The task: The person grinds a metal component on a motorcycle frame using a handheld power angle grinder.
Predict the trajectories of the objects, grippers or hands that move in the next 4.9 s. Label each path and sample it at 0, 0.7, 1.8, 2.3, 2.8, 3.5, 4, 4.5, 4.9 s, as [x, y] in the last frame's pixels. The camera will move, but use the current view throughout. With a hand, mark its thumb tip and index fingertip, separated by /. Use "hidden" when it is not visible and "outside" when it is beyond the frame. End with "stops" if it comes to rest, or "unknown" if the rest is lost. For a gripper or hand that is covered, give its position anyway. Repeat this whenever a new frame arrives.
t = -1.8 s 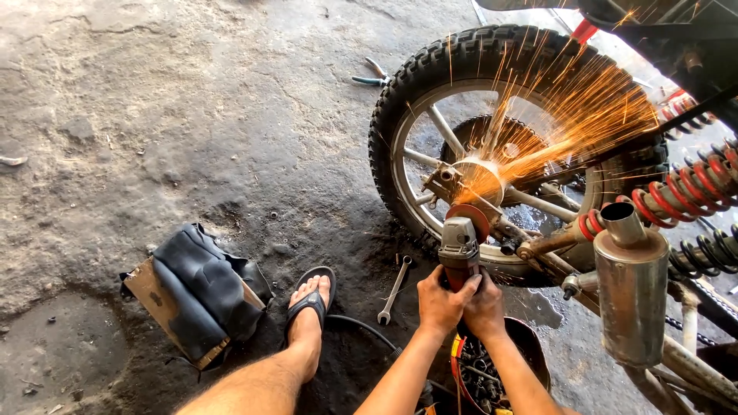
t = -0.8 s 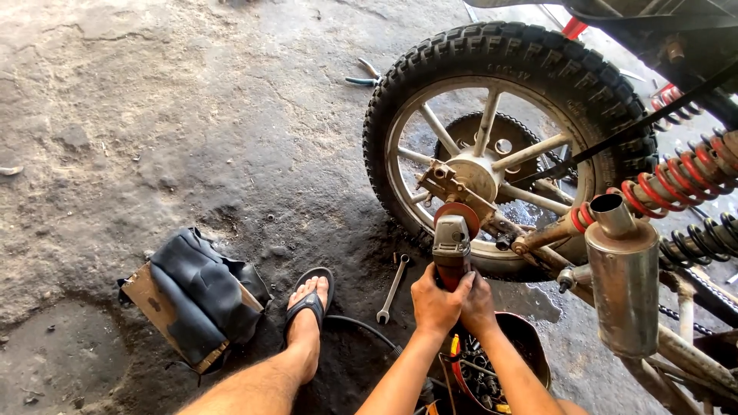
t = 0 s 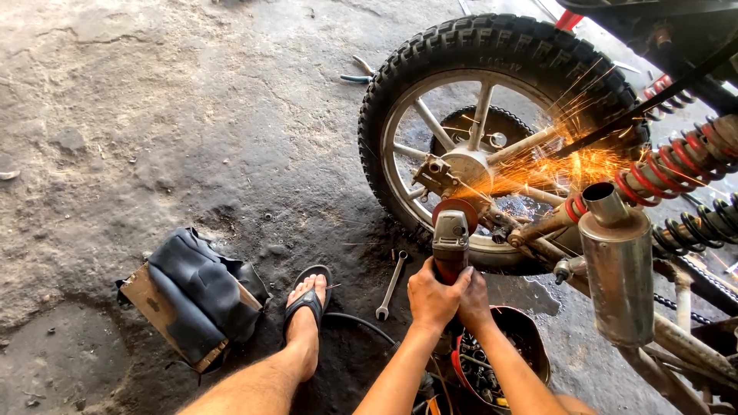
angle grinder with red disc: [451, 239] [451, 239] [449, 242] [446, 239] [446, 245] [446, 243] [449, 247] [461, 253] [448, 247]
left hand: [471, 269]/[447, 261] [472, 271]/[446, 263] [469, 273]/[446, 266] [463, 267]/[450, 261] [464, 275]/[454, 268] [464, 271]/[456, 264] [466, 274]/[458, 268] [477, 283]/[472, 275] [464, 273]/[462, 266]
right hand: [452, 274]/[450, 273] [451, 276]/[447, 273] [452, 277]/[449, 270] [445, 272]/[456, 263] [451, 281]/[462, 268] [452, 278]/[464, 264] [458, 279]/[470, 271] [471, 287]/[482, 282] [460, 280]/[471, 271]

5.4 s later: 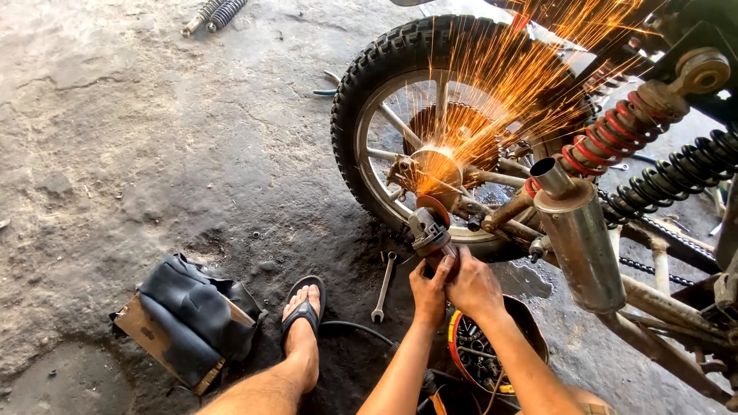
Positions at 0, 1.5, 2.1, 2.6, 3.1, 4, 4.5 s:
left hand: [449, 260]/[448, 254] [449, 261]/[449, 257] [448, 259]/[447, 254] [443, 254]/[439, 249] [454, 258]/[443, 254] [448, 255]/[433, 253] [455, 258]/[432, 258]
right hand: [447, 268]/[459, 259] [449, 267]/[460, 257] [446, 266]/[456, 255] [437, 262]/[451, 254] [441, 265]/[450, 252] [435, 264]/[440, 260] [444, 264]/[444, 266]

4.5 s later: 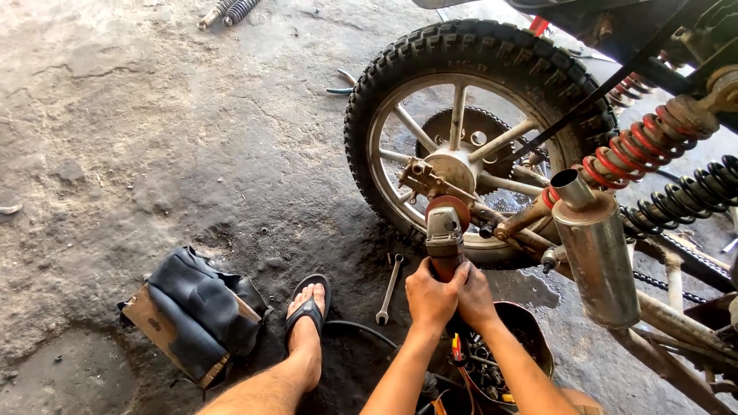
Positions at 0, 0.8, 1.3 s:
angle grinder with red disc: [445, 236] [433, 241] [430, 234]
left hand: [468, 264]/[444, 263] [455, 266]/[438, 264] [447, 258]/[440, 255]
right hand: [454, 269]/[453, 271] [440, 274]/[445, 267] [439, 268]/[450, 264]

